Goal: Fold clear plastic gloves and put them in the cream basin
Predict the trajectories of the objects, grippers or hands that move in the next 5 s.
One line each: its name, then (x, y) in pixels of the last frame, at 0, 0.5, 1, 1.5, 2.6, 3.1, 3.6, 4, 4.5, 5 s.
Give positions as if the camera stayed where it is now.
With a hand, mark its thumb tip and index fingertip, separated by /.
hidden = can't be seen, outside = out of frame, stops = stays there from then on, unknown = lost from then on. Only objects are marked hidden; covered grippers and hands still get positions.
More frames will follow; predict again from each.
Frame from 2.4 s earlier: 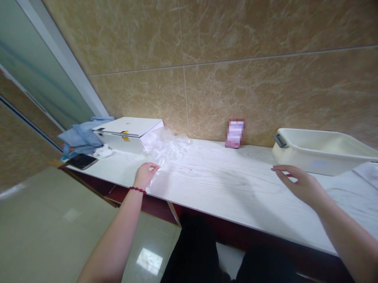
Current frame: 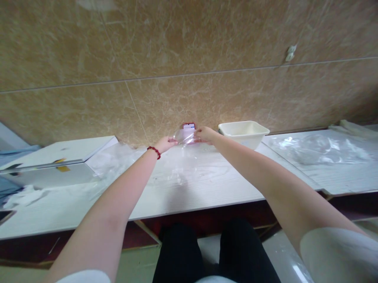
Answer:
clear plastic glove: (183, 143) (189, 147) (192, 168) (194, 165) (200, 162) (200, 165) (192, 164) (190, 164) stops
left hand: (179, 143)/(178, 143) (181, 152)/(182, 151) (183, 169)/(187, 171) (198, 179)/(192, 166) (201, 159)/(202, 158) (198, 164)/(199, 161) (180, 159)/(180, 154) (176, 158)/(173, 158) (180, 154)/(178, 152) (180, 153)/(179, 151)
right hand: (194, 133)/(194, 133) (200, 149)/(199, 149) (204, 174)/(203, 171) (202, 168)/(198, 160) (204, 164)/(203, 162) (208, 168)/(204, 164) (207, 171)/(205, 163) (196, 152)/(195, 150) (193, 155)/(190, 153) (190, 156)/(187, 153)

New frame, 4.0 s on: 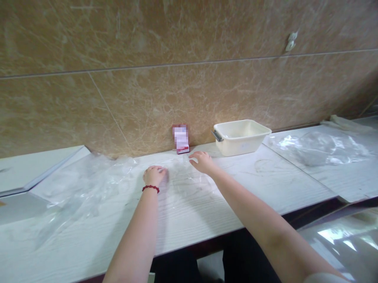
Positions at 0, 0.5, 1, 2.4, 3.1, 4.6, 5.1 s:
left hand: (165, 169)/(163, 169) (171, 164)/(168, 162) (170, 163)/(170, 161) (178, 178)/(177, 172) (177, 180)/(176, 170) (178, 180)/(176, 169) (174, 171)/(173, 164)
right hand: (191, 162)/(189, 159) (186, 165)/(183, 163) (183, 167)/(179, 163) (186, 169)/(185, 168) (186, 170)/(186, 166) (190, 165)/(191, 162) (203, 208)/(200, 202)

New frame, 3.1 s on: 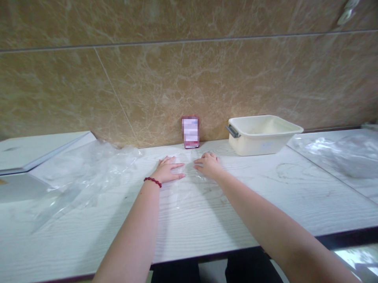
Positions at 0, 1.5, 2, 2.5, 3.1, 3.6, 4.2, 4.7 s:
clear plastic glove: (189, 175) (191, 173) (196, 180) (199, 193) (209, 227) (198, 198) (194, 184) (196, 184)
left hand: (184, 176)/(182, 165) (184, 177)/(183, 164) (181, 166)/(180, 158) (183, 223)/(192, 185) (183, 220)/(191, 210) (182, 196)/(181, 199) (182, 180)/(178, 174) (184, 183)/(181, 171)
right hand: (194, 166)/(194, 162) (200, 161)/(200, 158) (213, 213)/(209, 205) (216, 205)/(213, 204) (249, 270)/(223, 219) (219, 195)/(217, 198) (211, 181)/(211, 178) (217, 186)/(212, 175)

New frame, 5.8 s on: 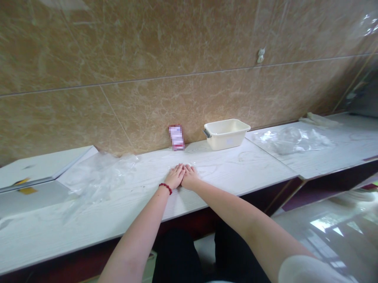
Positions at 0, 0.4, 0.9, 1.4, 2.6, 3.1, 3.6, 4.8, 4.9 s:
clear plastic glove: (187, 171) (186, 172) (187, 177) (187, 178) (177, 164) (179, 163) (179, 160) (182, 165) (182, 165)
left hand: (184, 172)/(184, 165) (182, 175)/(179, 167) (182, 175)/(180, 168) (188, 186)/(188, 171) (172, 164)/(175, 159) (166, 156)/(171, 153) (171, 159)/(168, 152) (177, 158)/(182, 157) (178, 159)/(182, 157)
right hand: (181, 179)/(180, 169) (193, 170)/(194, 162) (198, 186)/(194, 186) (194, 179)/(192, 180) (184, 160)/(180, 158) (187, 157)/(185, 158) (191, 153)/(187, 151) (181, 161)/(180, 163) (181, 161)/(179, 163)

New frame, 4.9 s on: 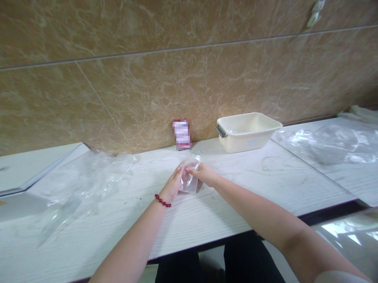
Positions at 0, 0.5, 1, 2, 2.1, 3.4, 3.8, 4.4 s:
clear plastic glove: (189, 175) (191, 176) (191, 172) (190, 164) (192, 161) (237, 127) stops
left hand: (184, 167)/(188, 163) (188, 172)/(183, 158) (186, 170)/(187, 161) (181, 171)/(179, 155) (179, 170)/(179, 155) (187, 174)/(190, 166) stops
right hand: (187, 170)/(185, 170) (194, 158)/(193, 163) (190, 162)/(193, 169) (196, 157)/(192, 158) (197, 155)/(193, 156) (240, 132)/(243, 129) unknown

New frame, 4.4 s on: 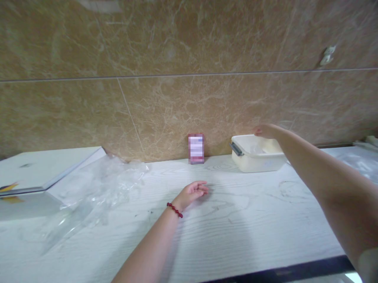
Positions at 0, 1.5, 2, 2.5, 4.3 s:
clear plastic glove: hidden (104, 188) (103, 188) (114, 187) hidden
left hand: (204, 193)/(207, 184) (93, 192)/(87, 199) (88, 186)/(85, 189) (109, 190)/(94, 185) unknown
right hand: (257, 129)/(256, 129) (217, 194)/(212, 192) (217, 194)/(212, 191) (217, 194)/(212, 191) (212, 189)/(207, 188)

